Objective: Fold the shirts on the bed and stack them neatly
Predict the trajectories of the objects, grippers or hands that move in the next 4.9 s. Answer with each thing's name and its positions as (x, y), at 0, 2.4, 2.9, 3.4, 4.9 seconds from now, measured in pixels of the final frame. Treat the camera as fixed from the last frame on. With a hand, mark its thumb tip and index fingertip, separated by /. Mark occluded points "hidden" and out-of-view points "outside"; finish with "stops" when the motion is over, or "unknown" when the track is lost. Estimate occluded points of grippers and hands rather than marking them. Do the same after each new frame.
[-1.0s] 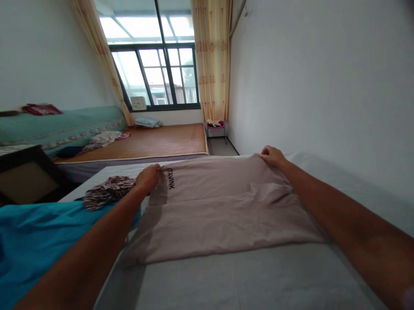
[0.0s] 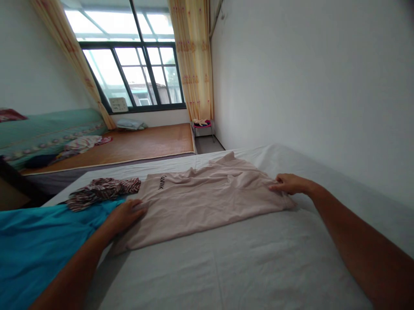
left hand: (146, 209)/(144, 205) (144, 213)/(142, 213) unknown
right hand: (270, 189)/(279, 190) (264, 163)/(263, 163) (254, 162)/(256, 161) (253, 185)/(254, 185) (273, 211)/(266, 212)

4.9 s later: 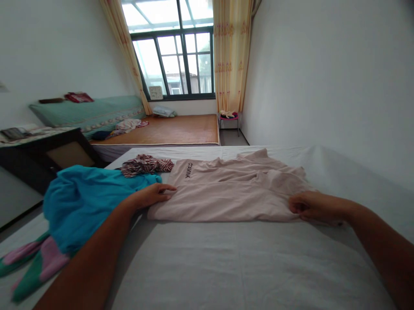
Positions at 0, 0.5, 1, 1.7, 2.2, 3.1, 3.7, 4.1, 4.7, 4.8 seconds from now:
left hand: (172, 196)/(176, 189) (178, 174)/(179, 171) unknown
right hand: (311, 218)/(301, 217) (284, 177)/(287, 181) (256, 153)/(260, 152) (264, 142)/(264, 141) (290, 149)/(288, 155) (295, 171)/(291, 174) (288, 178)/(288, 171) (295, 175)/(294, 174) (255, 190)/(251, 185) (259, 188)/(253, 183)

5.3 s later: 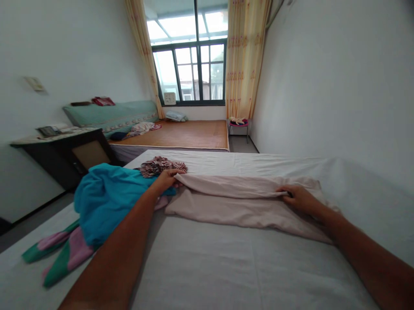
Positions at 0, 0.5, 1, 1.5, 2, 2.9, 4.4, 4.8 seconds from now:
left hand: (181, 177)/(185, 172) (183, 177)/(186, 177) (185, 177)/(183, 170) (185, 177)/(184, 175) (183, 174)/(186, 165) (167, 206)/(164, 207) (184, 183)/(183, 181) (187, 185)/(179, 187)
right hand: (284, 196)/(276, 193) (285, 200)/(276, 197) (280, 187)/(280, 195) (266, 179)/(265, 181) (271, 173)/(270, 172) (263, 188)/(257, 182) (337, 201)/(328, 195) (325, 203)/(316, 198)

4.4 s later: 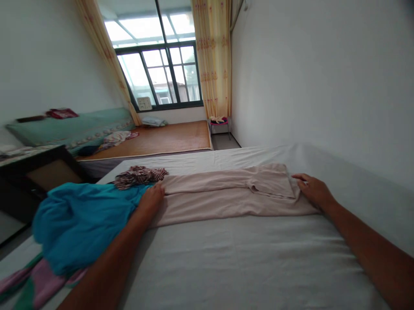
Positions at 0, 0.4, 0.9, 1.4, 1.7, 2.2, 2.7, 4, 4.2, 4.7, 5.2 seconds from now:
pale pink T-shirt: (230, 194) (230, 195) (245, 193) (256, 191) (250, 192) (246, 192) (244, 191) (247, 192) (246, 191) (239, 190) (241, 190)
right hand: (297, 180)/(291, 177) (289, 184)/(283, 181) (291, 181)/(283, 178) (287, 185)/(279, 182) (283, 187)/(275, 184) (262, 199)/(253, 195) (281, 187)/(273, 183) (283, 185)/(276, 184) (273, 177)/(264, 175) (222, 179)/(216, 174) (247, 179)/(241, 170)

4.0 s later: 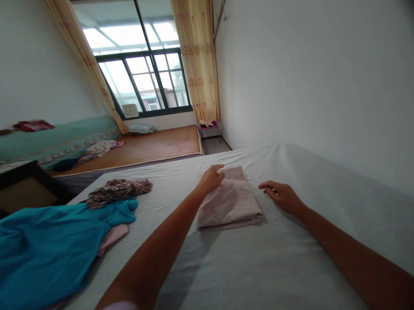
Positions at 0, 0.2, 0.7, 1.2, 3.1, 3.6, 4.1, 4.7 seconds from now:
pale pink T-shirt: (229, 200) (217, 199) (195, 194) (189, 190) hidden (308, 170) (247, 185) (247, 185)
left hand: (224, 175)/(226, 168) (215, 199)/(219, 188) (223, 233)/(232, 216) (223, 232)/(232, 216) (208, 205)/(211, 195) (211, 208)/(214, 198) (212, 213)/(215, 202) (134, 189)/(139, 187)
right hand: (266, 189)/(260, 188) (254, 182)/(247, 180) (207, 186)/(201, 181) (232, 184)/(226, 175) (255, 165)/(251, 162) (310, 152)/(314, 154) (252, 176)/(251, 171) (215, 203)/(208, 197)

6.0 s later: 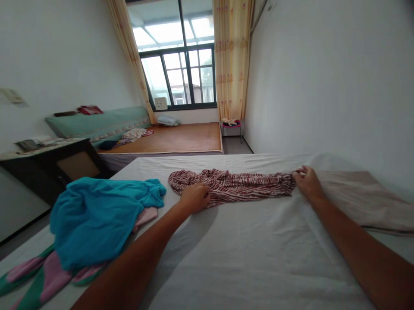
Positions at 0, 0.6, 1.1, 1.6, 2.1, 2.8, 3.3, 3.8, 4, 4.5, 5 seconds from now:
maroon and white striped shirt: (230, 185) (236, 210) (236, 208) (244, 226) (238, 227) (239, 219) (246, 215) (269, 237) (266, 233) (272, 249) (242, 216)
left hand: (211, 197)/(210, 199) (204, 193)/(206, 184) (247, 272)/(263, 253) (215, 268)/(215, 270) (190, 209)/(184, 208) (192, 177)/(195, 176) outside/(246, 286) outside (205, 303)/(218, 305) outside (199, 217)/(202, 213)
right hand: (291, 170)/(295, 163) (258, 246)/(254, 248) (273, 192)/(264, 185) (291, 208)/(292, 213) (226, 180)/(226, 169) (272, 163)/(271, 160) (294, 202)/(287, 196) (352, 205)/(347, 203) (337, 206)/(331, 204) (378, 187)/(378, 185) (325, 173)/(322, 169)

